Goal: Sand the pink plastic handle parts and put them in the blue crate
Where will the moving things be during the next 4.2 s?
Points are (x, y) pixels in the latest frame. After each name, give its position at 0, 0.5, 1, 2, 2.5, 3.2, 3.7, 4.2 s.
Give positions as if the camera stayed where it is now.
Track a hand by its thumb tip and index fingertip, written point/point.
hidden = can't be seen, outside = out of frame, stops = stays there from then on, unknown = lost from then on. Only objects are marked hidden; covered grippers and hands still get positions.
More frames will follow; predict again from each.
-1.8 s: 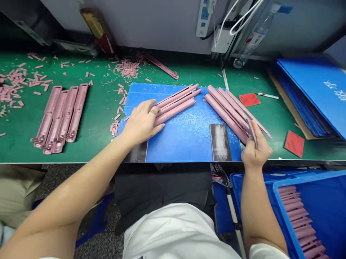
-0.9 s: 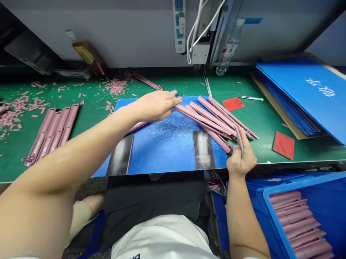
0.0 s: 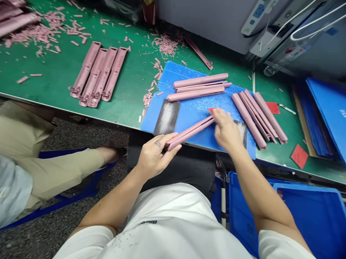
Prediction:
red sanding pad: (214, 112) (215, 113) (207, 109) (269, 138) (257, 131) (239, 120) (223, 121) (194, 142)
pink plastic handle part: (192, 131) (184, 123) (187, 129) (201, 101) stops
pink plastic handle part: (249, 121) (249, 121) (249, 121) (249, 121) (254, 124) (200, 124) (208, 133) (214, 132)
left hand: (179, 147)/(178, 136) (169, 135)/(169, 124) (176, 143)/(176, 132) (178, 108)/(176, 103) (248, 102)/(238, 107) (182, 134)/(177, 125) (194, 146)/(192, 134) (194, 148)/(192, 137)
right hand: (214, 132)/(201, 116) (220, 124)/(215, 108) (208, 127)/(195, 113) (265, 143)/(271, 126) unknown

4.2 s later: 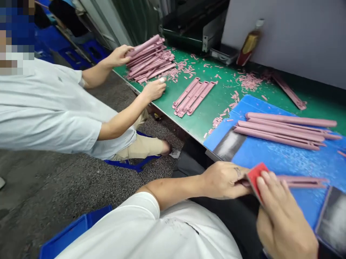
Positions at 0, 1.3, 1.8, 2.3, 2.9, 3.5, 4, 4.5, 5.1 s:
red sanding pad: (258, 180) hidden hidden (248, 174) (310, 175) (287, 171) outside outside outside
pink plastic handle part: (285, 181) (266, 163) (262, 169) (273, 175) (259, 175) (271, 175) (276, 116) (290, 116) (279, 115)
left hand: (255, 186)/(254, 173) (235, 157)/(240, 154) (247, 176)/(239, 163) (265, 198)/(254, 174) (247, 188)/(247, 173) (248, 185)/(247, 174) (266, 123)/(257, 112) (292, 139)/(296, 128) (325, 164)/(334, 161)

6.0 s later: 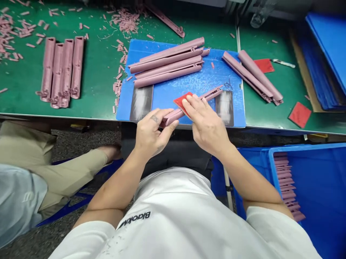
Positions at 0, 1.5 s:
red sanding pad: (184, 103) (184, 87)
pink plastic handle part: (194, 105) (176, 96)
left hand: (177, 120)/(174, 110) (166, 114)/(165, 104)
right hand: (209, 105)/(194, 88) (201, 99)/(186, 86)

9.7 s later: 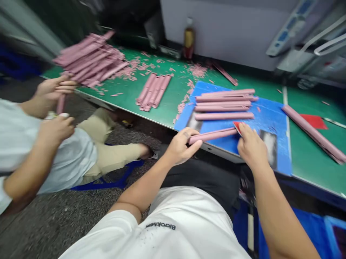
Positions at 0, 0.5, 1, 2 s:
left hand: (199, 140)/(199, 135) (197, 143)/(199, 133) (203, 144)/(200, 136) (209, 150)/(206, 142)
right hand: (239, 137)/(235, 124) (245, 134)/(242, 120) (230, 142)/(225, 126) (234, 137)/(230, 121)

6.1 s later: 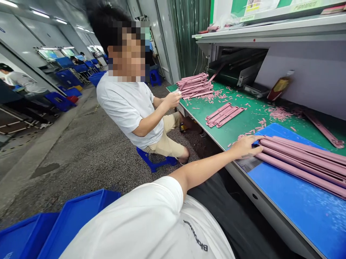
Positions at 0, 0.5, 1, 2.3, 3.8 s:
pink plastic handle part: (305, 160) (311, 154) stops
left hand: (262, 147)/(264, 136) (235, 108)/(224, 98) (254, 98)/(245, 82) (273, 93)/(267, 75) (243, 151)/(247, 150)

